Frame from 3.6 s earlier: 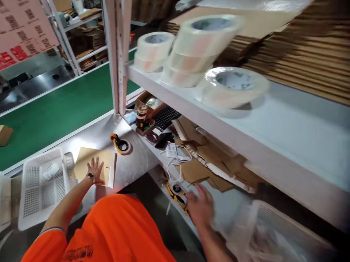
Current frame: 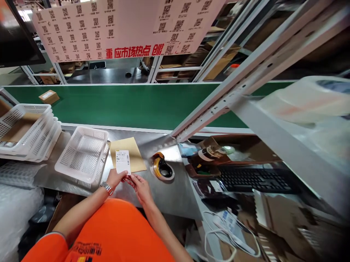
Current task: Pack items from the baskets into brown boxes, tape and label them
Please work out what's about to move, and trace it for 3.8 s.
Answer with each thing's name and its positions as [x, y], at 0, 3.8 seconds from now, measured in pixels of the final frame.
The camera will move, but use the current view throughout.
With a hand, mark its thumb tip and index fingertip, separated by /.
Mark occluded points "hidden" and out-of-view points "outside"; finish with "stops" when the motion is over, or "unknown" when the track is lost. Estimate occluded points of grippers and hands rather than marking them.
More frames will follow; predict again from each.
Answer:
right hand: [131, 174]/[128, 174] [124, 164]/[125, 157]

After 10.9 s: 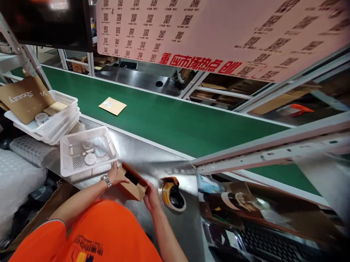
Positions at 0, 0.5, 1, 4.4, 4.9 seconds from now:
small brown cardboard box: hidden [132, 183] [134, 187] hidden [133, 174]
yellow tape dispenser: [173, 194] [168, 191] [163, 188] stops

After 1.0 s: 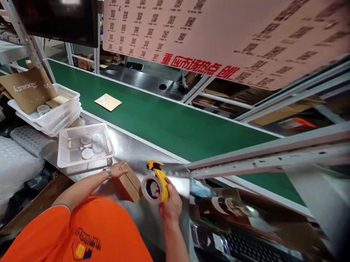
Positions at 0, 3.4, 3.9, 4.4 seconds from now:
small brown cardboard box: [127, 183] hidden [127, 169] [127, 169]
clear bubble wrap bag: [97, 140] hidden [96, 143] [86, 146]

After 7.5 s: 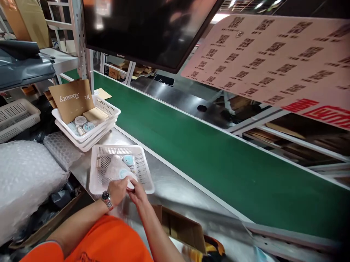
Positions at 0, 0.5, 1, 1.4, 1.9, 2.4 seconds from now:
clear bubble wrap bag: [118, 172] [114, 185] [115, 178] [122, 176] [118, 179] [112, 184]
round blue-lidded jar: [128, 160] [128, 160] [127, 160] [126, 164] [110, 163] [120, 174]
round gray-lidded jar: [117, 160] [117, 160] [117, 160] [117, 160] [118, 168] [119, 179]
left hand: [126, 184]/[130, 178] [110, 174]/[112, 169] [108, 171]/[110, 170] [115, 172]/[114, 172] [112, 173]/[113, 171] [111, 166]/[113, 173]

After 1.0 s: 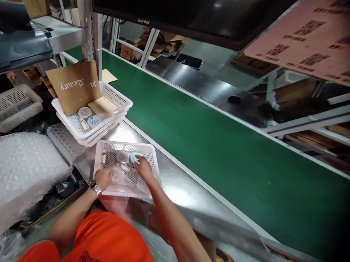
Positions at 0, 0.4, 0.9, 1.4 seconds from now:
clear bubble wrap bag: [120, 179] [128, 177] [123, 180] [117, 185]
round blue-lidded jar: [135, 158] [133, 161] [116, 159] [126, 175]
round gray-lidded jar: [122, 157] [122, 157] [123, 168] [124, 182]
left hand: [112, 171]/[115, 169] [120, 172]/[119, 171] [117, 173]/[119, 170] [116, 166]/[118, 173]
right hand: [134, 163]/[132, 159] [133, 163]/[138, 156] [115, 161]/[120, 156] [124, 183]/[129, 170]

